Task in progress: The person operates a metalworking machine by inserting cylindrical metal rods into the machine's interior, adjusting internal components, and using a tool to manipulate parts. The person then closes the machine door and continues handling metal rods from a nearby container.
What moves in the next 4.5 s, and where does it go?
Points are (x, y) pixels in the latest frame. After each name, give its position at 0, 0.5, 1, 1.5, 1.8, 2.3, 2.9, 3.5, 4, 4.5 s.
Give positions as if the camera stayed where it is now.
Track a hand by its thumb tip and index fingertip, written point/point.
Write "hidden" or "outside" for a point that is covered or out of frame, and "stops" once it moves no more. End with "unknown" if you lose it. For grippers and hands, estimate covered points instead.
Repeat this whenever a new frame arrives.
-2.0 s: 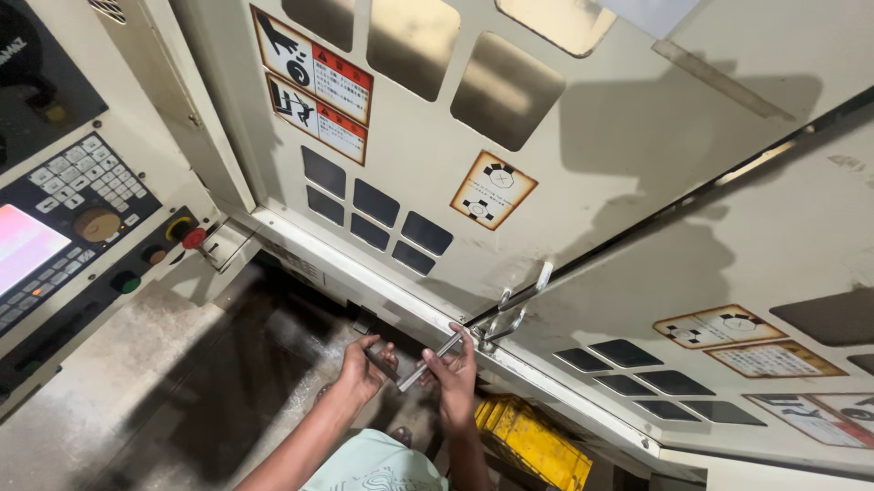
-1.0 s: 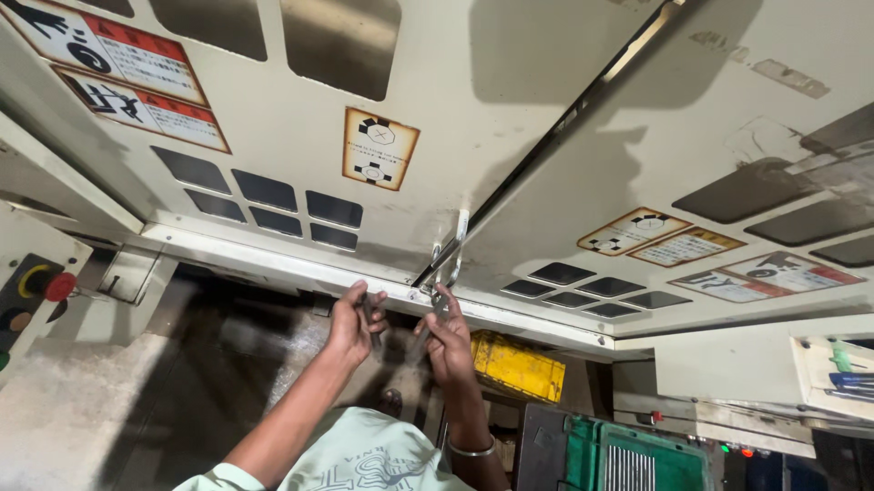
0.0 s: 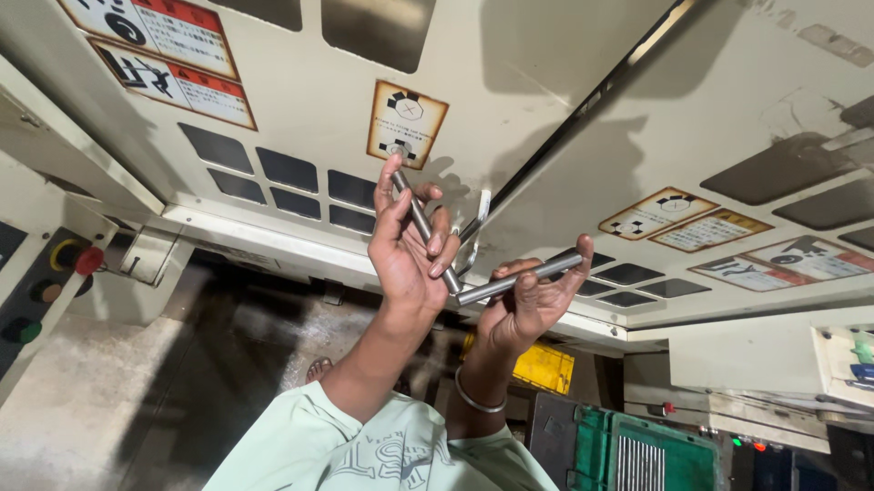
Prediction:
steel rod: (427, 232) (428, 225) (419, 227) (408, 219) (411, 221) (391, 243) (441, 246) (445, 237) (444, 238) (434, 244)
steel rod: (520, 278) (528, 285) (514, 283) (507, 281) (487, 270) (469, 305) (435, 277) hidden hidden hidden
left hand: (398, 196)/(393, 156) (401, 191)/(395, 143) (394, 198)/(379, 148) (389, 198)/(364, 148) (403, 207)/(379, 154) (395, 212)/(387, 188) (446, 224)/(457, 222) (443, 228)/(451, 226) stops
right hand: (526, 274)/(585, 241) (530, 275)/(601, 260) (516, 276)/(583, 257) (507, 273)/(579, 257) (488, 263)/(539, 231) (473, 297)/(513, 272) (416, 276)/(436, 246) (405, 263)/(409, 254) (404, 264)/(407, 253) (394, 272)/(402, 254)

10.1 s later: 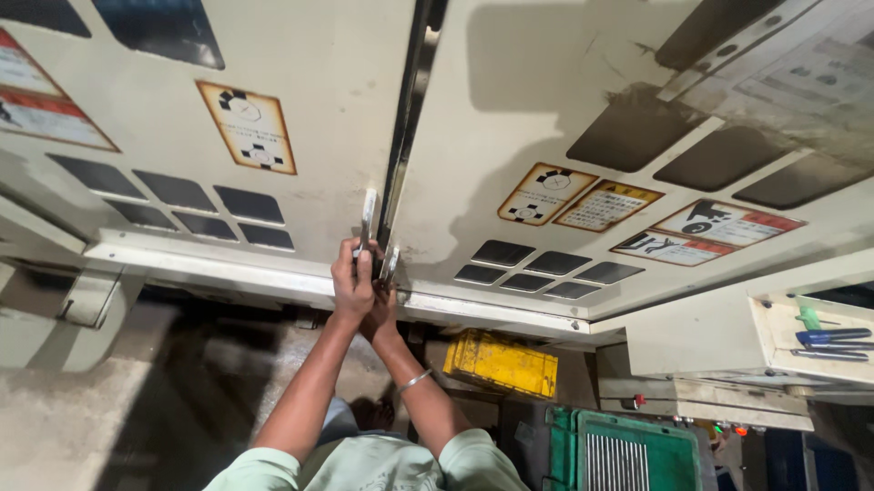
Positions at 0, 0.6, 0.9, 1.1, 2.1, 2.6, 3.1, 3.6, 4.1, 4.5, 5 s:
left hand: (365, 251)/(370, 243) (368, 256)/(372, 249) (374, 262)/(374, 254) (378, 266)/(376, 256) (389, 265)/(383, 255) (389, 269)/(384, 256) (387, 268)/(389, 256) (400, 258)/(383, 260) (401, 258)/(380, 263) (399, 264)/(388, 263) (398, 270)/(392, 264)
right hand: (343, 291)/(349, 271) (349, 294)/(352, 279) (350, 292)/(355, 279) (351, 289)/(359, 274) (355, 290)/(363, 267) (355, 296)/(364, 272) (365, 299)/(368, 264) (366, 293)/(374, 253) (361, 292)/(371, 256) (359, 291)/(369, 259) (358, 294)/(366, 263)

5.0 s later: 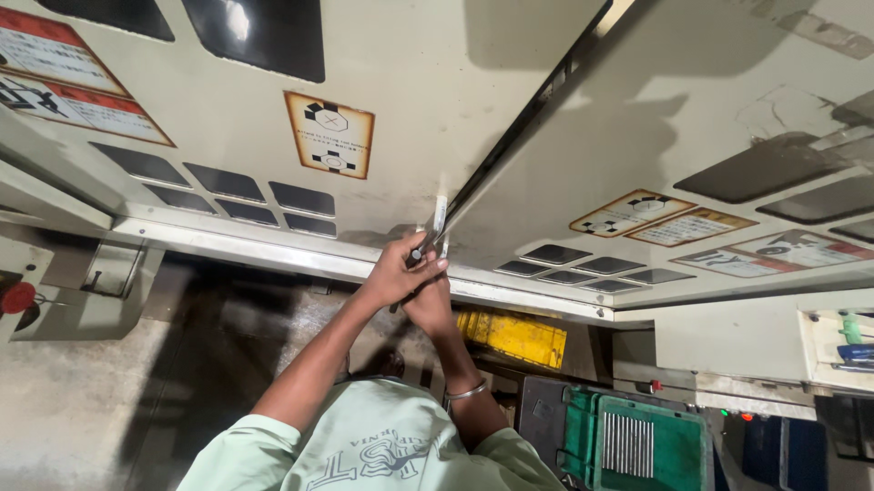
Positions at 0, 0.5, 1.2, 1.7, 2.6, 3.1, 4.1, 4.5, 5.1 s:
steel rod: (414, 259) (414, 259) (406, 264) (401, 265) (396, 265) (392, 262) (390, 262) (391, 262) (398, 263)
left hand: (445, 264)/(437, 257) (445, 264)/(433, 263) (436, 267)/(417, 267) (430, 269)/(416, 270) (425, 272)/(412, 269) (421, 268)/(410, 265) (419, 267)/(408, 265) (419, 266)/(408, 265) (427, 266)/(414, 265)
right hand: (396, 280)/(405, 250) (400, 279)/(404, 260) (387, 287)/(396, 269) (390, 289)/(398, 269) (390, 285)/(401, 260) (391, 281)/(403, 249) (385, 290)/(390, 277) (386, 288)/(391, 269) (385, 288)/(390, 268)

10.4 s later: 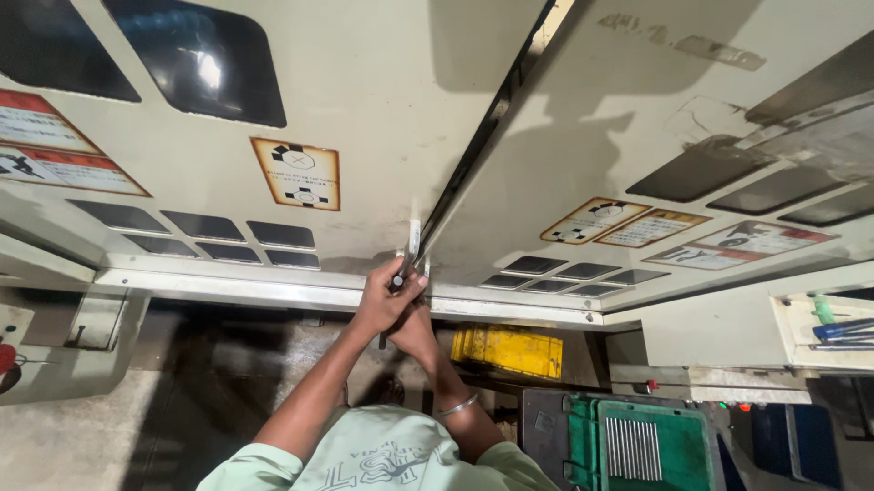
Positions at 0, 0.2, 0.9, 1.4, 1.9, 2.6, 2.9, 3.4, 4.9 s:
steel rod: (384, 338) (384, 338) (383, 338) (381, 338) (382, 338) (383, 336) (392, 327) (392, 319) (401, 310)
right hand: (378, 313)/(383, 290) (377, 312)/(383, 289) (377, 314)/(383, 292) (378, 313)/(383, 291) (379, 312)/(382, 292) (377, 313)/(382, 287) (388, 316)/(387, 281) (391, 306)/(394, 280) (392, 304)/(395, 271)

